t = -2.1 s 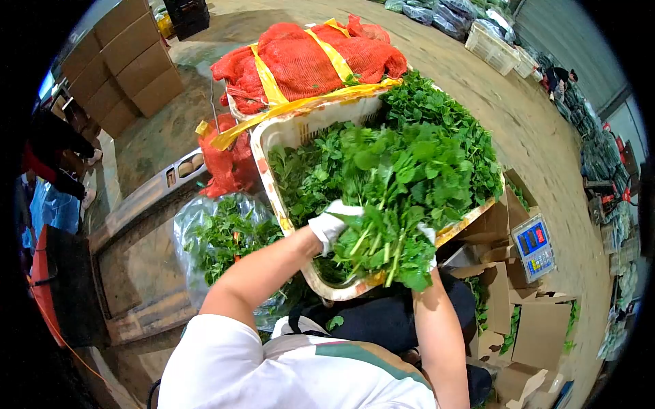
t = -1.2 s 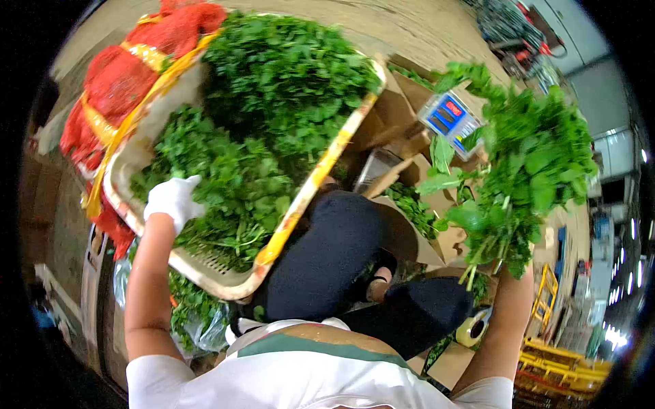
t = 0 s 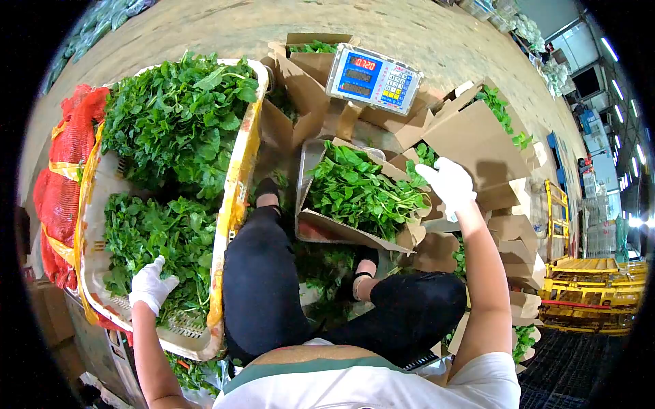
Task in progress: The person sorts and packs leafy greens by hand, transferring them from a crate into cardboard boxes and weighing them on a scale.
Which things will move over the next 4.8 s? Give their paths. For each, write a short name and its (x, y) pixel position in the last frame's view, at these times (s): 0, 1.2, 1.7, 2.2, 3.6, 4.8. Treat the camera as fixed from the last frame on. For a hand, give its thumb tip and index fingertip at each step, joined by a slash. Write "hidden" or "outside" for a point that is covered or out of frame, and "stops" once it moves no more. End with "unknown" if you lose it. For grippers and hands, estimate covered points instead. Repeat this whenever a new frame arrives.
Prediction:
bunch of leafy greens: (360, 189) (348, 188) (367, 182) (348, 181) (515, 175) (427, 153)
open cardboard box: (360, 199) (360, 199) (360, 199) (360, 199) (369, 203) (379, 207)
left hand: (174, 283)/(158, 259) (153, 257)/(146, 244) (151, 248)/(147, 236) (182, 219)/(181, 209) (358, 203)/(359, 197) (399, 183)/(404, 166)
right hand: (416, 172)/(432, 172) (376, 215)/(382, 167) (397, 191)/(406, 180) (383, 201)/(380, 177) (504, 218)/(498, 215) (420, 197)/(422, 183)

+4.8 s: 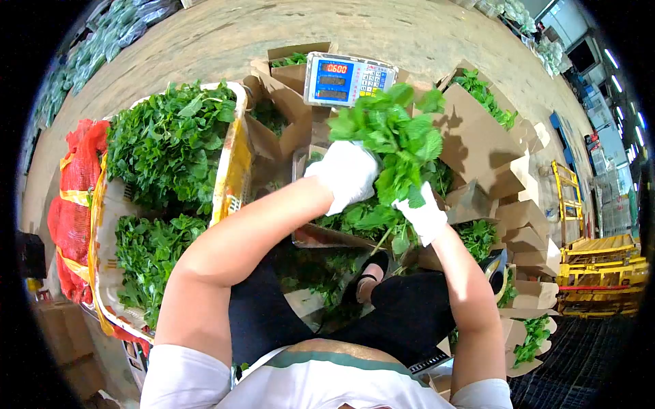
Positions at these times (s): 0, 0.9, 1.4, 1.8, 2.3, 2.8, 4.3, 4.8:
bunch of leafy greens: (397, 148) (419, 150) (422, 148) (410, 142) (487, 154) (486, 153) (484, 153) (489, 158)
open cardboard box: (348, 210) (348, 210) (348, 210) (348, 210) (348, 210) (348, 210) (350, 196) (357, 205)
left hand: (367, 182)/(373, 165) (366, 146)/(374, 143) (375, 157)/(380, 154) (374, 157)/(378, 155) (351, 218)/(338, 210) (372, 200)/(366, 197) (342, 154)/(339, 144) (332, 240)/(359, 212)
right hand: (397, 194)/(398, 180) (426, 170)/(410, 165) (424, 174)/(406, 170) (405, 187)/(404, 183) (480, 178)/(467, 170) (482, 187)/(471, 178) (485, 185)/(472, 172) (484, 189)/(478, 173)

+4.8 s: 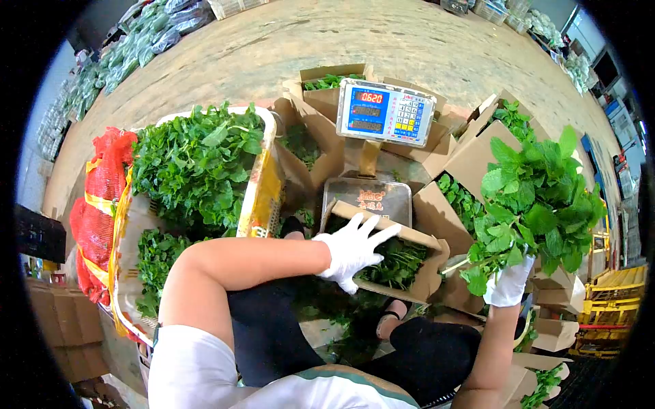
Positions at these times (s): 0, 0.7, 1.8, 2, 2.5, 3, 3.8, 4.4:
bunch of leafy greens: (527, 210) (546, 218) (545, 217) (536, 209) (501, 196) (489, 192) (508, 201) (515, 212)
open cardboard box: (384, 254) (384, 239) (296, 61) (256, 31) (244, 80) (240, 96) (228, 106) (228, 106)
open cardboard box: (307, 145) (307, 145) (307, 145) (307, 145) (307, 145) (307, 145) (302, 133) (302, 121)
left hand: (355, 288)/(386, 260) (352, 269)/(353, 269) (248, 4)/outside outside (228, 79)/(227, 81) (225, 105)/(224, 102) (329, 167)/(319, 160) (327, 112)/(326, 115)
right hand: (518, 245)/(514, 225) (524, 250)/(524, 235) (539, 241)/(524, 224) (530, 234)/(517, 217) (501, 229)/(490, 215) (483, 227)/(481, 215) (500, 237)/(494, 221) (512, 245)/(502, 234)

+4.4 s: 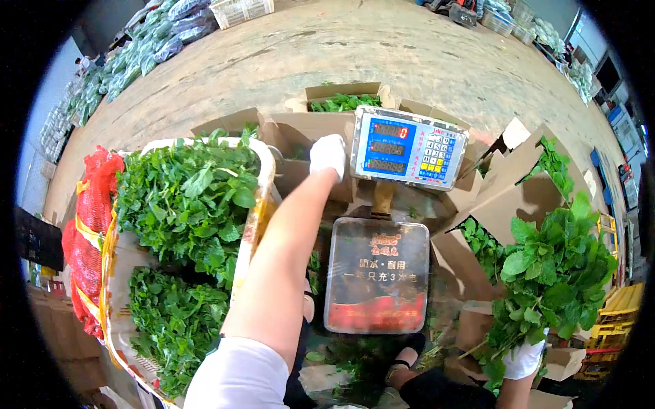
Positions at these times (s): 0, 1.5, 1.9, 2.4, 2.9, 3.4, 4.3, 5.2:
bunch of leafy greens: (550, 281) (580, 361) (550, 392) (541, 374) (535, 298) (366, 273) hidden (379, 285)
open cardboard box: (307, 153) (331, 200) (405, 312) (410, 312) (394, 315) (388, 311) (345, 363) (345, 363)
bunch of leafy greens: hidden hidden hidden hidden hidden hidden (150, 367) (171, 349)
left hand: (337, 145)/(335, 147) (507, 5)/outside (483, 326)/(477, 320) (445, 332)/(439, 314) (344, 328)/(340, 321) (350, 349)/(353, 341) (310, 385)/(310, 372) (174, 380)/(162, 362)
right hand: (541, 319)/(532, 304) (546, 379)/(557, 364) (524, 406)/(523, 395) (512, 392)/(512, 386) (480, 352)/(483, 344) (401, 293)/(396, 285) (409, 318)/(411, 316) (408, 355)/(404, 339)

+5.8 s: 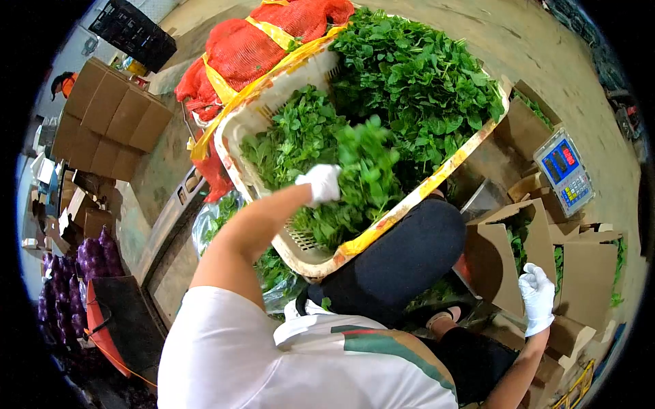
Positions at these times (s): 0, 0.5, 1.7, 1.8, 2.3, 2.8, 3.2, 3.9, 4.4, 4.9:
bunch of leafy greens: (365, 169) (364, 169) (364, 126) (481, 173) (595, 265) (529, 243) (531, 231) (527, 259) stops
bunch of leafy greens: hidden hidden hidden hidden (322, 129) (322, 129) (322, 129) (314, 130) (257, 144) (316, 153)
left hand: (332, 187)/(331, 180) (364, 208)/(335, 175) (333, 144)/(367, 135) (441, 178)/(468, 162) (537, 306)/(529, 286) (558, 198)/(559, 186) (451, 112)/(455, 99) (291, 150)/(291, 150) (245, 149)/(247, 142) (321, 172)/(331, 154)
right hand: (523, 282)/(528, 268) (521, 282)/(526, 267) (447, 235)/(466, 188) (483, 239)/(510, 181) (580, 278)/(585, 262) (504, 255)/(511, 237) (512, 264)/(522, 241) (528, 280)/(538, 267) (396, 228)/(393, 210) (306, 202)/(314, 167)

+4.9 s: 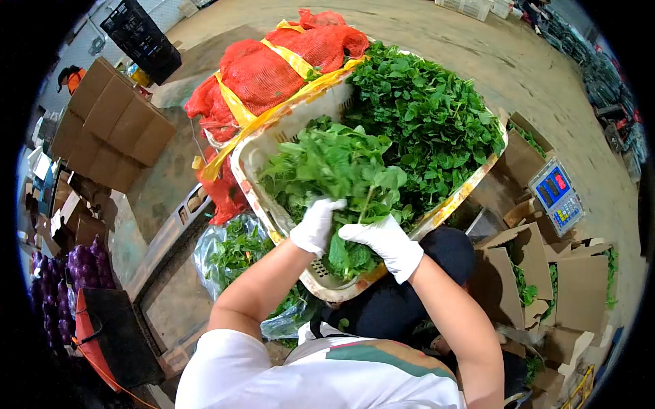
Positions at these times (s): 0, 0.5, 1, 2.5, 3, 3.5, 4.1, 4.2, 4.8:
bunch of leafy greens: (343, 184) (438, 155) (571, 214) (513, 260) (524, 259) stops
bunch of leafy greens: hidden hidden hidden hidden (360, 210) (376, 209) (372, 210) (367, 203) (372, 219)
left hand: (348, 202)/(354, 186) (310, 165)/(321, 144) (470, 239)/(493, 190) (501, 185)/(504, 173) (348, 204)/(325, 197) (359, 209)/(355, 197) (351, 229)/(354, 212) (339, 217)/(337, 185) (371, 259)/(360, 223)
right hand: (339, 229)/(343, 197) (440, 191)/(430, 187) (568, 254)/(557, 236) (518, 285)/(522, 279) (543, 295)/(546, 283) (530, 292)/(532, 279) (524, 300)/(526, 285) stops

